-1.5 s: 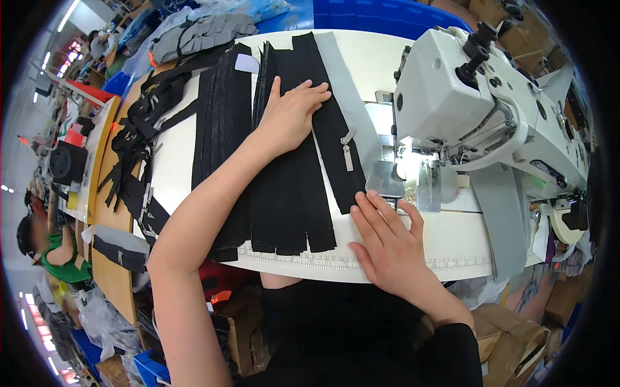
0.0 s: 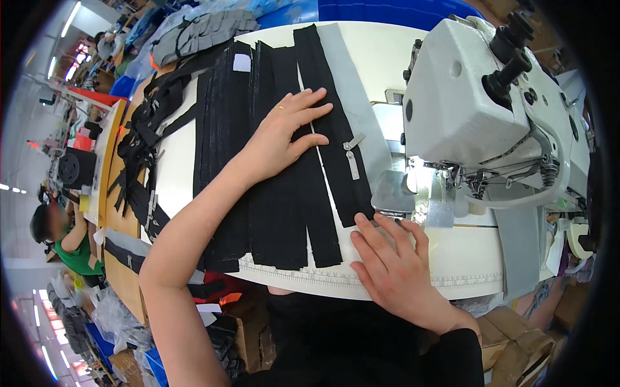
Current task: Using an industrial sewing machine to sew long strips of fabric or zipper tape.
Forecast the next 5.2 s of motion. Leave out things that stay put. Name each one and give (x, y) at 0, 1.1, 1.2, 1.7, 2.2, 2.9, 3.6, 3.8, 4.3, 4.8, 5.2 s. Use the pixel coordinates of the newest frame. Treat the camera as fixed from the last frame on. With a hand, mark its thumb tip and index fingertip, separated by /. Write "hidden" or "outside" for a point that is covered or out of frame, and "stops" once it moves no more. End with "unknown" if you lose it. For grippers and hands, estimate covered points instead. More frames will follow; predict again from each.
gray fabric strip: (519, 237) (519, 237) (519, 237) (519, 237) (517, 217) (440, 317) (414, 337) (409, 332) (410, 333) (417, 295) (404, 294)
left hand: (321, 139)/(333, 104) (285, 68)/(288, 63) (300, 82)/(295, 77) (323, 27)/(303, 9) (365, 186)/(372, 180) (432, 220)/(438, 225) (400, 241)/(410, 248) (379, 299)/(382, 297) (391, 330)/(405, 324) (177, 182)/(183, 178) (168, 191)/(161, 195)
right hand: (358, 266)/(359, 237) (359, 268)/(361, 246) (359, 271)/(360, 251) (369, 273)/(370, 256) (516, 229)/(522, 231) (463, 300)/(471, 296) (481, 258)/(488, 252) (481, 254)/(489, 248) (421, 298)/(412, 288) (440, 269)/(444, 266) (431, 261)/(435, 259)

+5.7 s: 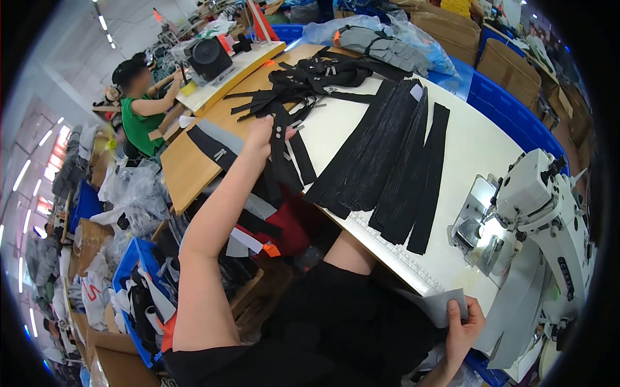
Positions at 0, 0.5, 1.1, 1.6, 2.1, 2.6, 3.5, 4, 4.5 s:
gray fabric strip: (436, 307) (392, 289) (402, 320) (450, 337) (478, 332) (480, 328) (455, 307) (461, 301) (465, 297)
black zipper with silver pulls: (279, 140) (416, 252) (422, 296) (431, 321) (460, 312) (463, 311) (437, 299) (445, 295) (446, 296)
left hand: (268, 112)/(278, 119) (439, 236)/(445, 228) (441, 264)/(438, 269) (412, 323)/(419, 315) (457, 314)/(464, 306) (461, 304)/(469, 296) (447, 276)/(459, 267) (456, 274)/(464, 271) (453, 281)/(462, 277)
right hand: (453, 302)/(454, 304) (401, 288)/(403, 281) (401, 337)/(408, 333) (444, 328)/(445, 324) (470, 319)/(475, 315) (481, 317)/(490, 310) (473, 262)/(470, 266) (489, 232)/(490, 238) (482, 236)/(486, 237)

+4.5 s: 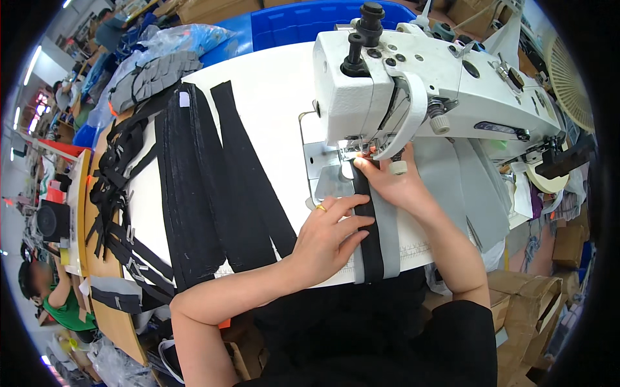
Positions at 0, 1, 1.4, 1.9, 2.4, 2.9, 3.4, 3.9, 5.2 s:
gray fabric strip: (388, 242) (395, 243) (392, 261) (415, 271) (388, 255) (385, 251) (388, 248) (389, 250) (387, 239)
black zipper with silver pulls: (372, 250) (375, 248) (369, 264) (395, 290) (369, 263) (367, 258) (372, 253) (373, 255) (370, 248)
black fabric strip: (249, 169) (249, 169) (249, 169) (249, 169) (249, 169) (249, 169) (249, 169) (249, 169) (270, 217)
left hand: (363, 236)/(369, 225) (362, 219)/(352, 189) (366, 216)/(355, 226) (397, 265)/(395, 256) (360, 231)/(356, 216) (360, 229)/(366, 224) (363, 229)/(365, 223) (350, 246)/(347, 230) (243, 154)/(262, 160)
right hand: (358, 160)/(365, 155) (372, 187)/(379, 183) (370, 214)/(379, 199) (417, 266)/(426, 258) (371, 193)/(382, 195) (360, 172)/(365, 170) (356, 155)/(370, 153) (359, 156)/(372, 153) (323, 341)/(324, 331)

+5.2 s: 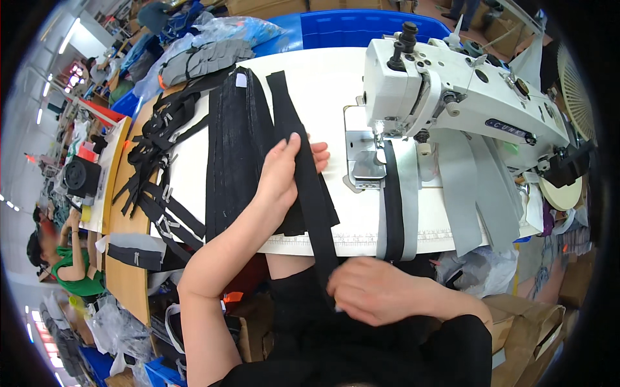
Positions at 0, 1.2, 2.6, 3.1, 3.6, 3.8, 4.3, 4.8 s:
gray fabric strip: (410, 218) (410, 218) (405, 175) (387, 239) (385, 244) (383, 245) (386, 242) (406, 245)
black zipper with silver pulls: (394, 223) (394, 223) (395, 218) (393, 245) (395, 244) (394, 242) (395, 241) (395, 237)
black fabric strip: (310, 189) (365, 231) (370, 237) (371, 241) (370, 241) (370, 239) stops
left hand: (294, 131)/(309, 140) (377, 190)/(379, 183) (366, 184)/(372, 172) (365, 187)/(374, 172) (364, 186)/(373, 165) (364, 192)/(373, 170) (364, 190)/(371, 164) (363, 158)/(358, 145)
right hand: (341, 309)/(343, 300) (380, 206)/(387, 199) (383, 191)/(392, 187) (384, 185)/(394, 179) (385, 176)/(396, 175) (385, 181)/(395, 181) (395, 183)/(401, 171) (395, 197)/(384, 179)

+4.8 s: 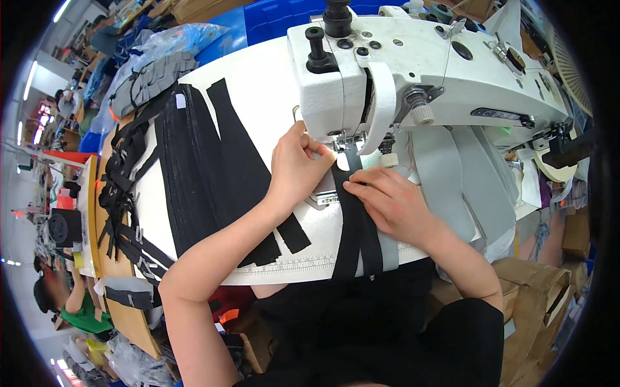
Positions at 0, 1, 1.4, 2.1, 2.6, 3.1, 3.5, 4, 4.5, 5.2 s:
gray fabric strip: (388, 250) (385, 254) (385, 254) (383, 245) (381, 222) (381, 222) (381, 222) (381, 222) (381, 236) (381, 245)
black zipper with silver pulls: (371, 252) (371, 254) (372, 254) (371, 257) (369, 244) (359, 249) (362, 254) (361, 250) (361, 253) (362, 264)
black fabric strip: (350, 242) (345, 240) (352, 238) (349, 247) (316, 250) (316, 253) (325, 244) (332, 245) (340, 252) (336, 273)
left hand: (326, 161)/(318, 147) (344, 206)/(333, 168) (346, 201)/(330, 161) (348, 212)/(327, 171) (312, 229)/(321, 229) (294, 272)/(316, 264) (344, 284)/(345, 254) (352, 282)/(354, 280) (363, 286)/(359, 287) (369, 317)/(362, 317)
right hand: (368, 203)/(350, 186) (362, 197)/(355, 179) (363, 197)/(360, 185) (370, 203)/(367, 189) (365, 279)/(376, 270) (356, 293)/(366, 292) (360, 298)/(357, 287) (354, 302)/(354, 298) (359, 309)/(362, 315) (374, 337)/(369, 337)

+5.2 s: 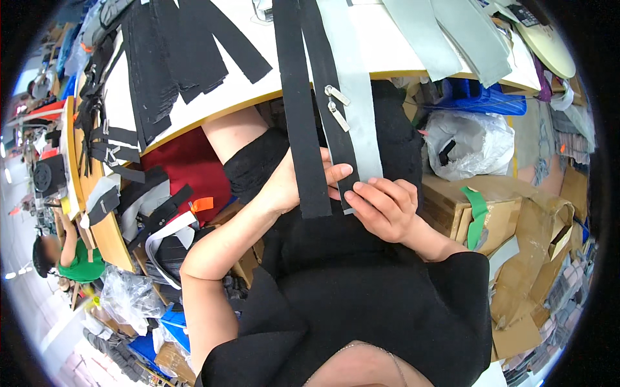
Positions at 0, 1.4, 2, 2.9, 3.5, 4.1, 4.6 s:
gray fabric strip: (358, 97) (349, 80) (345, 74) (348, 68) (346, 54) (342, 45) (343, 36)
black zipper with silver pulls: (330, 97) (324, 81) (322, 79) (326, 71) (320, 53) (317, 34) (318, 21)
black fabric strip: (299, 106) (285, 81) (293, 58) (301, 53) (297, 57) (298, 41) (301, 30)
left hand: (347, 164)/(340, 169) (306, 110)/(288, 86) (275, 16)/(283, 4) (287, 19)/(293, 3) stops
right hand: (358, 202)/(350, 194) (354, 209)/(346, 200) (352, 207)/(342, 200) (347, 190)/(339, 182) (339, 153)/(332, 140) (328, 119)/(321, 104) (330, 89)/(326, 70)

